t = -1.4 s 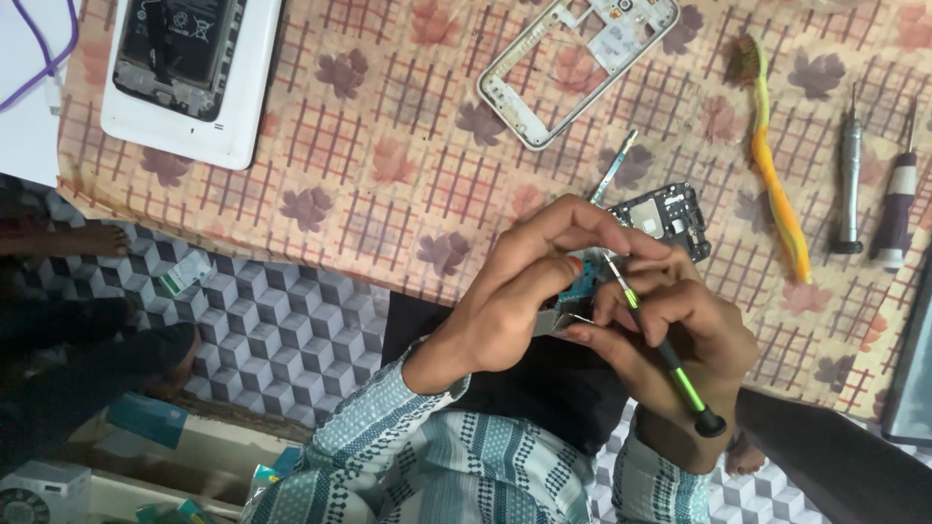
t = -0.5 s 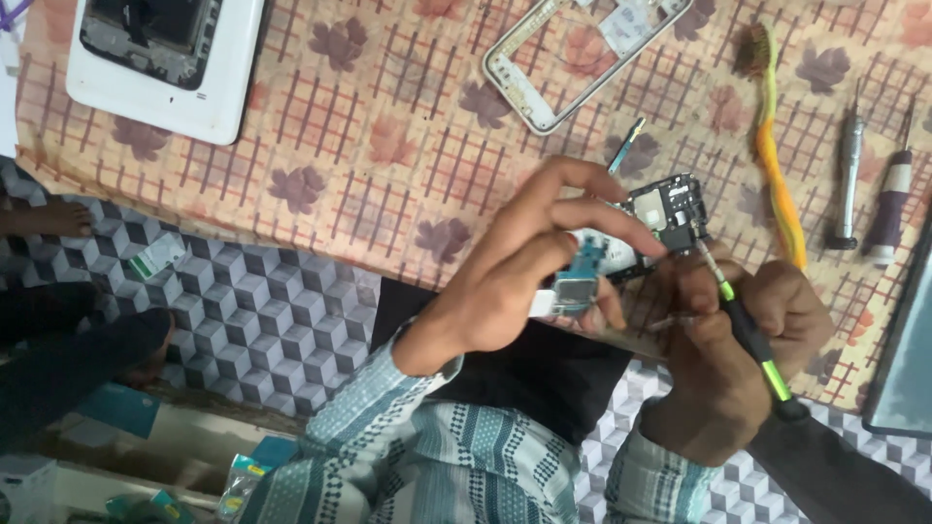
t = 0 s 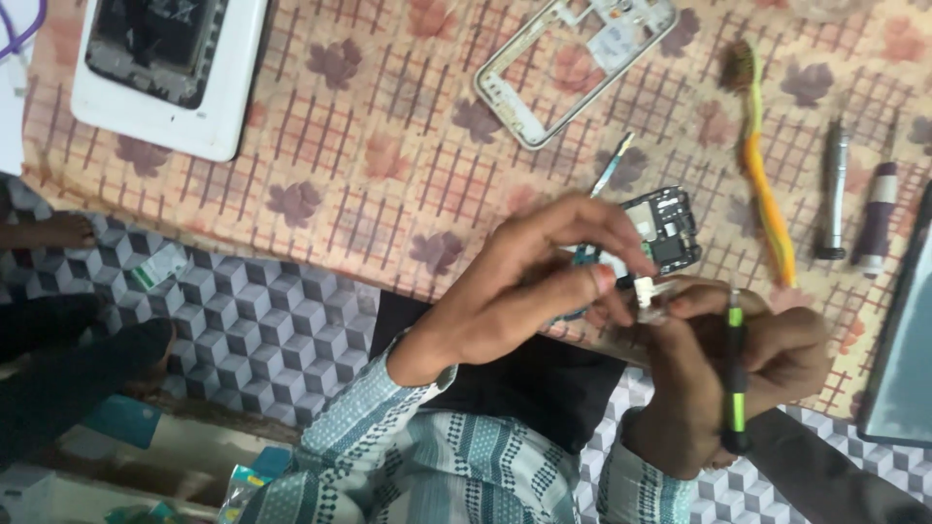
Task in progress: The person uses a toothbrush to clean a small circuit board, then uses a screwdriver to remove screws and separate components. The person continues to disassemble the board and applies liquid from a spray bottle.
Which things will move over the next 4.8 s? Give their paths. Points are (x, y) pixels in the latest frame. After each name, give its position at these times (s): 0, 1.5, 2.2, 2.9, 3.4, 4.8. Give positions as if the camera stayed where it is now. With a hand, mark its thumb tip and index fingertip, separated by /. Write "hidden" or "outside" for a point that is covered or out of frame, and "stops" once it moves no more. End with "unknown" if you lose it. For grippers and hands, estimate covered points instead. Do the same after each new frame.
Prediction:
green and black screwdriver: (735, 364) (730, 348) (772, 323) (777, 320) (610, 358) (588, 348)
small blue circuit board: (582, 269) (584, 281) (578, 282) (533, 244) (531, 252) (530, 238)
perforated metal shield with square cutout: (645, 295) (636, 290) (681, 269) (729, 182) stops
small solid metal shield cover: hidden hidden (550, 306) (509, 266) (506, 274) hidden
left hand: (604, 276)/(640, 235) (628, 293)/(637, 271) (590, 235)/(638, 218) (523, 174)/(608, 170) (511, 163)/(558, 215) (511, 179)/(529, 223)
right hand: (671, 304)/(741, 337) (657, 297)/(716, 329) (713, 271)/(767, 301) (757, 277)/(794, 282) (567, 320)/(590, 305) (555, 304)/(576, 298)

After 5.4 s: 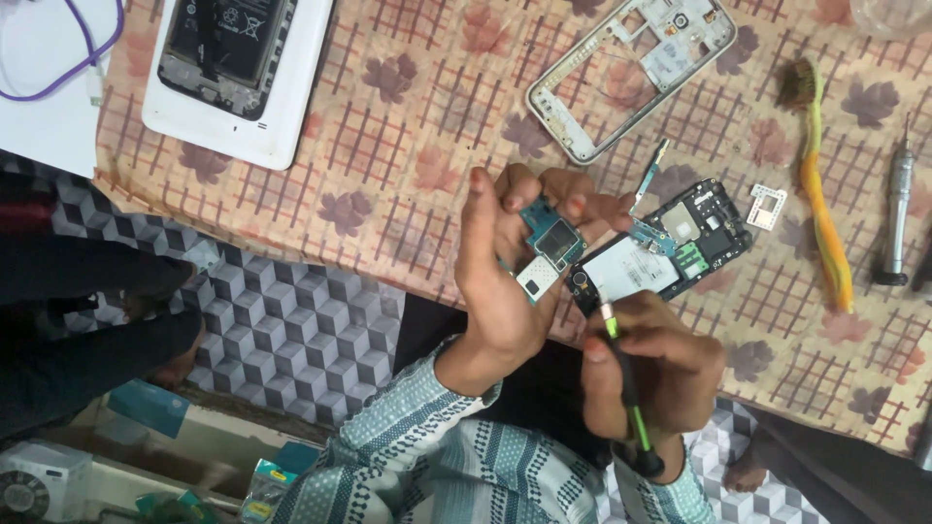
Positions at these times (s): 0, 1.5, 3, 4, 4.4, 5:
green and black screwdriver: (626, 378) (866, 318) (800, 269) (865, 194) (908, 196) outside
small blue circuit board: (546, 250) (591, 263) (599, 267) (582, 257) (593, 259) (625, 265)
perforated metal shield with square cutout: (766, 207) (766, 207) (766, 207) (732, 176) (742, 180) (794, 237)
small solid metal shield cover: (537, 278) (560, 282) (566, 287) (552, 281) (558, 278) (610, 296)
left hand: (465, 173)/(525, 222) (536, 184)/(619, 191) (586, 220)/(605, 225) (563, 198)/(605, 172) (575, 199)/(616, 167) (608, 316)/(628, 202)
right hand: (602, 340)/(642, 340) (840, 296)/(857, 257) (748, 273)/(804, 231) (791, 244)/(764, 167) (785, 216)/(772, 160) (859, 246)/(879, 211)

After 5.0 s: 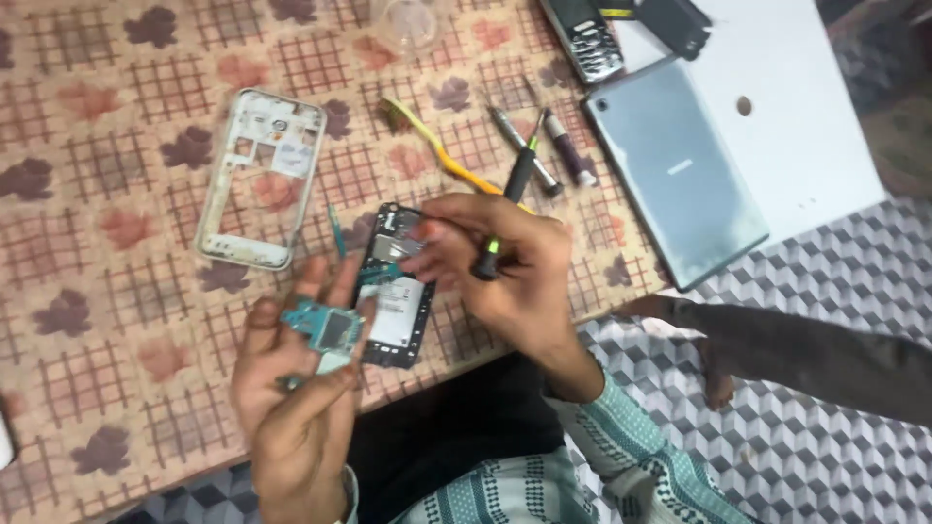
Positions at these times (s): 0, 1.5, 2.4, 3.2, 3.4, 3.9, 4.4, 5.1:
green and black screwdriver: (515, 186) (502, 236) (502, 244) (501, 237) (505, 239) (492, 244) (488, 265) (470, 252)
small blue circuit board: (326, 335) (379, 296) (383, 302) (383, 304) (387, 304) (385, 310) (385, 348) (398, 317)
perforated metal shield with square cutout: (409, 245) (394, 297) (386, 308) (390, 306) (392, 305) (389, 312) (400, 338) (401, 326)
left hand: (350, 377)/(286, 295) (366, 322)/(353, 260) (386, 333)/(366, 271) (377, 328)/(373, 302) (385, 327)/(376, 302) (379, 336)/(356, 290) (386, 354)/(353, 316) (383, 334)/(342, 265)
right hand: (440, 228)/(433, 202) (419, 302)/(421, 268) (417, 312)/(422, 282) (420, 309)/(433, 293) (418, 309)/(434, 294) (425, 315)/(433, 291) (430, 339)/(479, 352) (428, 331)/(461, 316)

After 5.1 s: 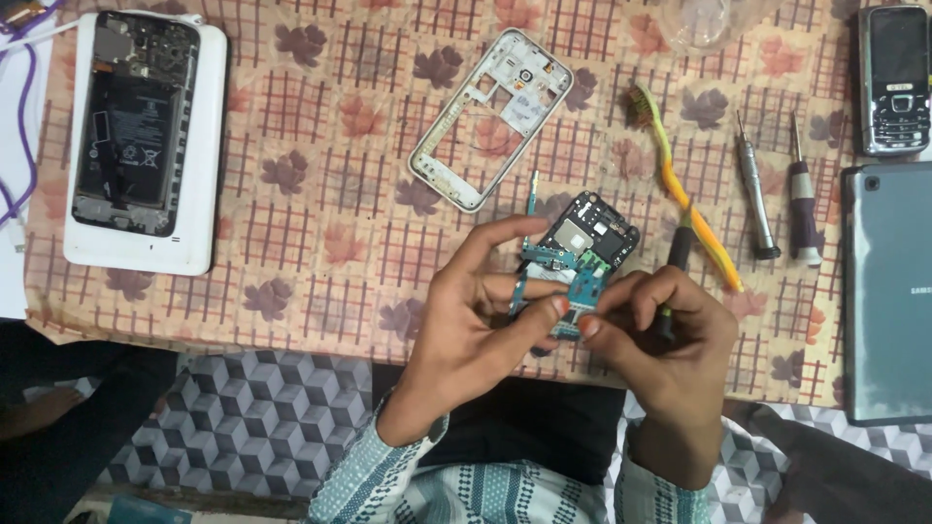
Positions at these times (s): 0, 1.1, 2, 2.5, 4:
green and black screwdriver: (677, 262) (708, 251) (589, 350) (525, 369) (539, 367)
small blue circuit board: (574, 295) (559, 300) (437, 276) (417, 269) (410, 267)
small solid metal shield cover: hidden (514, 312) (432, 303) (410, 291) hidden
left hand: (557, 307)/(542, 223) (514, 275)/(542, 250) (413, 245)/(444, 228) (399, 236)/(413, 235) (442, 253)/(415, 227)
right hand: (592, 321)/(637, 323) (645, 313)/(666, 266) (660, 359)/(562, 288) (498, 377)/(515, 331) (519, 364)/(533, 332)

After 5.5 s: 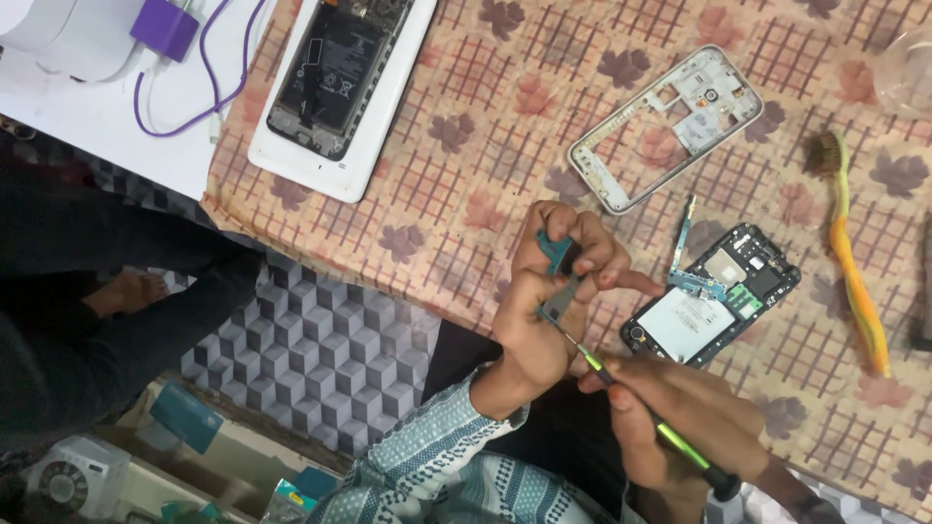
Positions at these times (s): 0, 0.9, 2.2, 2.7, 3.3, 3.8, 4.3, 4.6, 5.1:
green and black screwdriver: (641, 408) (577, 391) (877, 352) (931, 400) (888, 394) (840, 365) (845, 365) (817, 369) (765, 363)
small blue circuit board: (558, 277) (544, 268) (787, 292) (865, 332) (809, 332) (740, 319) (744, 318) (706, 333) (658, 322)
perforated metal shield with square cutout: hidden hidden (805, 300) hidden hidden (759, 328) (763, 332) (722, 346) (670, 320)
small solid metal shield cover: (561, 298) (397, 75) hidden hidden (627, 281) (626, 288) (625, 268) hidden hidden
left hand: (559, 281)/(568, 251) (530, 261)/(546, 218) (461, 111)/(453, 36) (473, 102)/(466, 98) (609, 282)/(615, 259) (620, 294)/(627, 271) (685, 337)/(698, 289) (681, 380)/(715, 296) (643, 242)/(706, 267)
right hand: (613, 381)/(609, 359) (558, 385)/(578, 366) (815, 323)/(863, 327) (877, 353)/(931, 371) (821, 351)/(899, 361) (761, 337)/(818, 344) (765, 341)/(821, 340) (729, 364)/(795, 333) (705, 357)/(756, 344)

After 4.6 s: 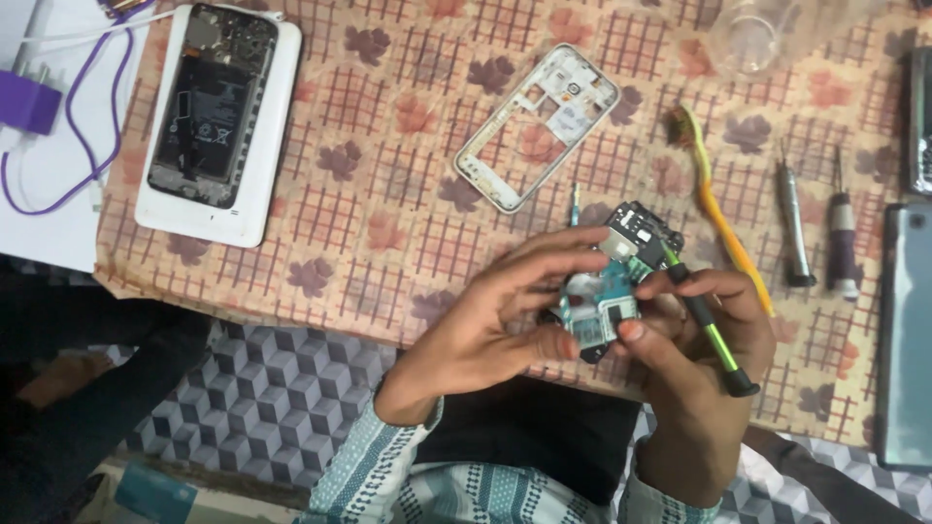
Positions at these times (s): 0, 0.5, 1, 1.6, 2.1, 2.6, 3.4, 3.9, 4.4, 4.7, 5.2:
green and black screwdriver: (702, 317) (658, 320) (593, 394) (603, 394) (541, 354) (590, 436) (562, 394) (592, 386) (616, 424) (609, 390) (612, 403)
small blue circuit board: (601, 303) (559, 301) (500, 288) (505, 297) (509, 293) (513, 300) (520, 310) (525, 332) (529, 309) (548, 324) (538, 325)
perforated metal shield with square cutout: (617, 313) (569, 297) hidden hidden hidden hidden hidden hidden (543, 299) (545, 305) (549, 313)
left hand: (579, 354)/(601, 267) (529, 227)/(589, 241) (446, 215)/(467, 242) (460, 225)/(470, 251) (484, 285)/(468, 258) (480, 280)/(469, 260) (494, 293)/(482, 266) (496, 308)/(483, 289) (484, 253)/(510, 270) (539, 280)/(561, 280) (539, 272)/(527, 288)
right hand: (630, 328)/(680, 288) (607, 325)/(649, 304) (561, 376)/(560, 336) (573, 376)/(568, 336) (537, 372)/(536, 350) (565, 403)/(556, 361) (543, 386)/(536, 363) (560, 356)/(598, 340) (619, 469)/(614, 353) (542, 374)/(574, 365) (549, 397)/(584, 370)

